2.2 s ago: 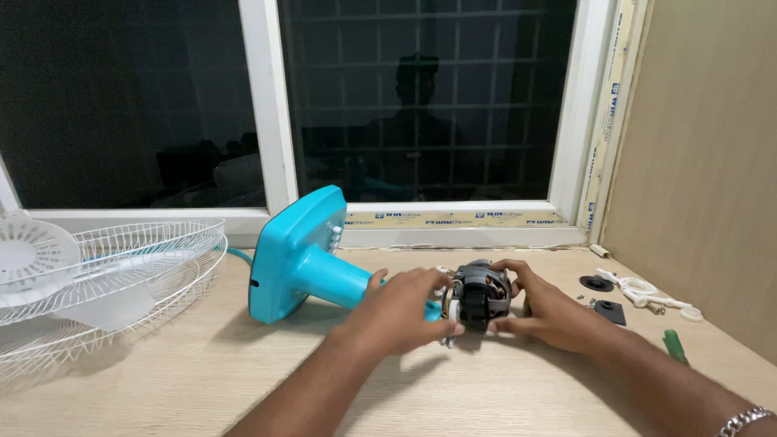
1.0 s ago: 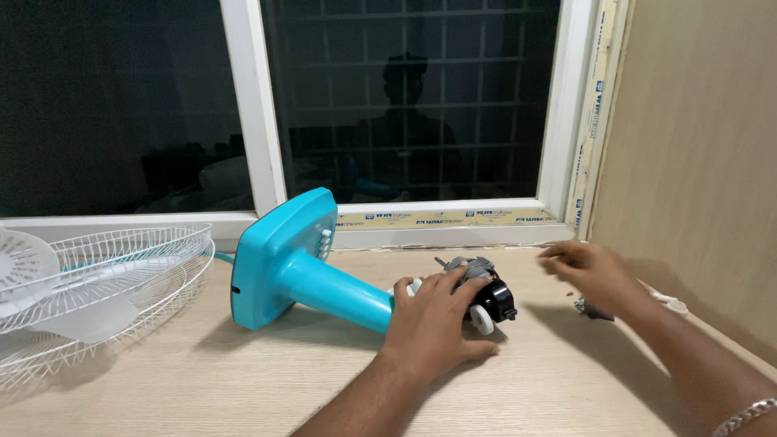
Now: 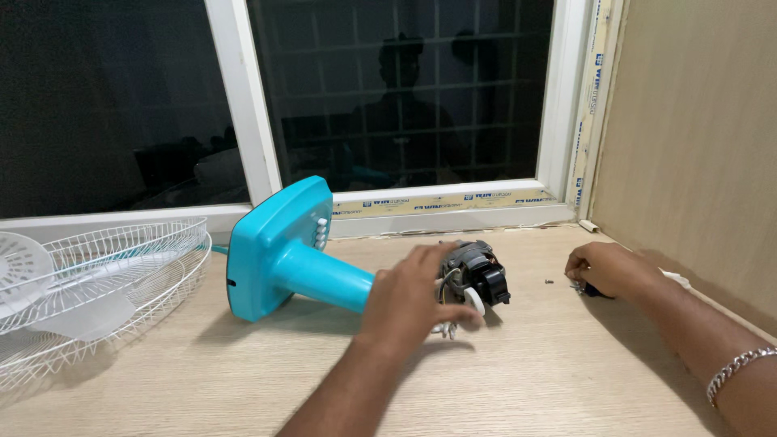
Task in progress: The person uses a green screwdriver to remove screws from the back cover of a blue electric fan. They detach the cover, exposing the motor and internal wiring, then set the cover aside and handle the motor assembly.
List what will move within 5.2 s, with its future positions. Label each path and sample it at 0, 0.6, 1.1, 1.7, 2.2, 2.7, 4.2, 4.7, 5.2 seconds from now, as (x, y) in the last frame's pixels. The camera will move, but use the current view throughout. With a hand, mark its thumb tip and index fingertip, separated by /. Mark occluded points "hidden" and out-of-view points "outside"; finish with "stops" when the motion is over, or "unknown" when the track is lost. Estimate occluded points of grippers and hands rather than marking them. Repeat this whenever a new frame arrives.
grey and black fan motor assembly: (476, 277) (473, 272) (474, 276) (469, 272) (465, 277) (465, 276) (461, 268) stops
small metal screw: hidden (538, 245) (490, 240) (482, 240) (462, 255) (462, 254) (451, 237) hidden hidden
left hand: (482, 330)/(450, 248) (445, 301)/(451, 256) (450, 306)/(464, 247) (454, 300)/(453, 244) (452, 298)/(452, 247) (455, 299)/(447, 251) (443, 290)/(431, 237) (448, 290)/(430, 240) (447, 291)/(431, 245)
right hand: (573, 276)/(569, 274) (541, 244)/(536, 247) (499, 239)/(488, 235) (495, 241)/(486, 237) (471, 265)/(469, 255) (469, 263)/(471, 258) (456, 243)/(454, 233) (460, 253)/(451, 239) (464, 254)/(448, 243)

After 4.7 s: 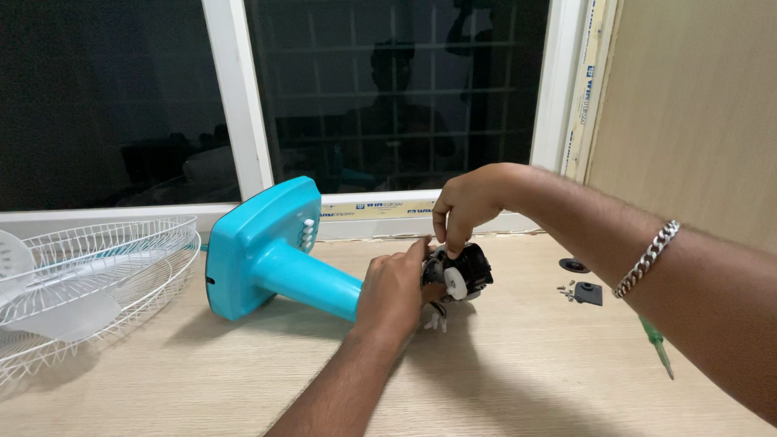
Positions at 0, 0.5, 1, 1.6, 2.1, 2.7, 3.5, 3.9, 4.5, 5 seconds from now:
green screwdriver: (657, 342) (657, 342) (657, 342) (657, 342) (657, 342) (657, 342) (657, 342) (657, 342) (662, 342) (596, 233)
right hand: (456, 258)/(448, 243) (461, 259)/(445, 247) (462, 243)/(445, 223) (462, 255)/(436, 237) (460, 254)/(436, 243) (459, 258)/(428, 246) (442, 228)/(440, 227) (548, 224)/(551, 230) (636, 327)/(651, 318) (544, 244)/(548, 238)

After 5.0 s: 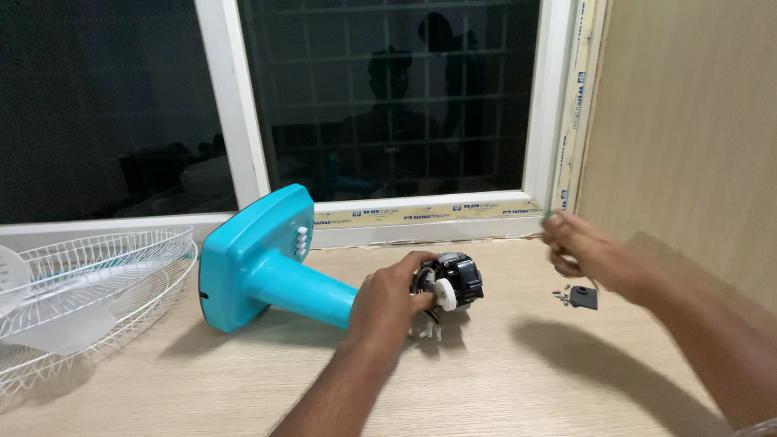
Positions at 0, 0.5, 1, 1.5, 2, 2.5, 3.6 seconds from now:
green screwdriver: (566, 246) (495, 264) (493, 267) (501, 278) (504, 277) (549, 230) (477, 254)
left hand: (436, 302)/(433, 260) (433, 301)/(429, 256) (434, 305)/(430, 265) (442, 315)/(435, 244) (463, 316)/(426, 248) (465, 319)/(432, 247) (460, 316)/(439, 256)
right hand: (537, 249)/(541, 243) (464, 298)/(465, 253) (466, 313)/(466, 258) (471, 297)/(479, 269) (470, 289)/(481, 269) (546, 223)/(529, 206) (474, 266)/(483, 241)

